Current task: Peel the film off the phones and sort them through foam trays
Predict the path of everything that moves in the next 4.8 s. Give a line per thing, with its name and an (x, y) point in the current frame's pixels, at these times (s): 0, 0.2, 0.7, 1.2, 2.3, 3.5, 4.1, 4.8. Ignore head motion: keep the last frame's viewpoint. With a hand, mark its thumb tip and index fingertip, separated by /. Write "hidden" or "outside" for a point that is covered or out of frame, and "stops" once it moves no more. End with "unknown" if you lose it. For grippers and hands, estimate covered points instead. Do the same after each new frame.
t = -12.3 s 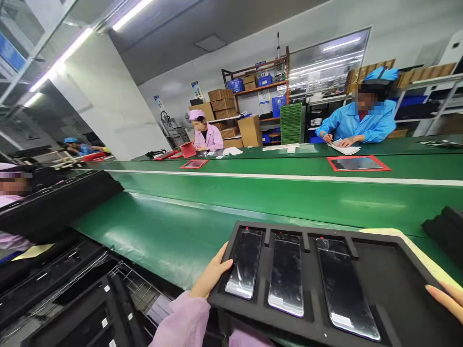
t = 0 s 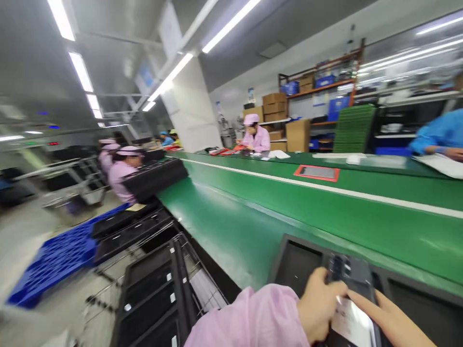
stack of three smartphones: (352, 301) (368, 305) outside (390, 333) (374, 314) (376, 320) (439, 313) outside
left hand: (349, 292)/(342, 278) (365, 282)/(349, 261) outside/(387, 326) (366, 259)/(369, 264) (363, 251)/(365, 259) (360, 255)/(367, 255) (399, 311)/(392, 275) outside

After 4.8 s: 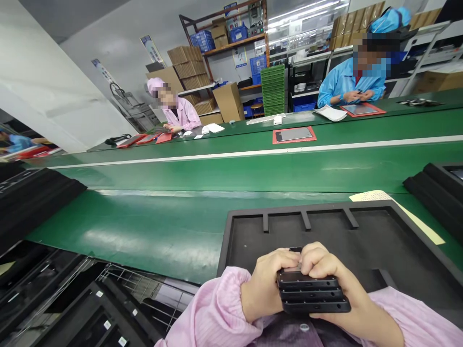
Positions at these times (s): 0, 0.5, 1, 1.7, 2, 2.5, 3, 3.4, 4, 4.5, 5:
stack of three smartphones: (310, 287) (311, 294) (311, 297) (313, 298) (313, 297) (310, 293) (313, 294) (293, 251) (293, 254) (289, 240) (288, 241)
left hand: (309, 286)/(301, 274) (306, 287)/(306, 279) (308, 292)/(306, 280) (307, 295)/(304, 280) (307, 293)/(304, 280) (309, 287)/(305, 279) (312, 293)/(310, 278) (297, 257)/(303, 264) (276, 232)/(282, 204) (281, 225)/(283, 207) (280, 223)/(283, 206)
right hand: (314, 312)/(313, 286) (316, 319)/(317, 293) (316, 316)/(317, 296) (315, 316)/(317, 295) (314, 313)/(315, 292) (319, 323)/(319, 292) (322, 322)/(322, 293) (355, 252)/(317, 230) (285, 215)/(282, 210) stops

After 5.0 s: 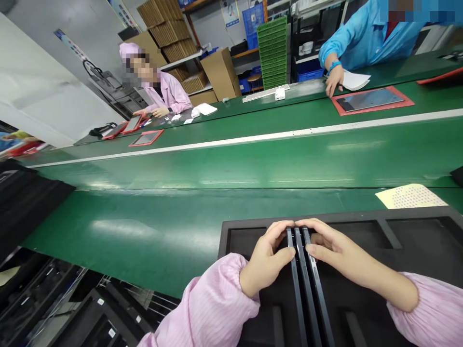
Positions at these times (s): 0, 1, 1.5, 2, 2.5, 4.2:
stack of three smartphones: (308, 286) (311, 287) (310, 290) (311, 290) (316, 299) (323, 282)
left hand: (294, 252)/(296, 225) (303, 261)/(299, 223) (299, 262)/(300, 224) (301, 274)/(299, 221) (305, 276)/(297, 221) (332, 303)/(328, 278)
right hand: (303, 244)/(292, 228) (297, 245)/(292, 228) (299, 251)/(292, 229) (308, 265)/(293, 225) (311, 274)/(295, 221) unknown

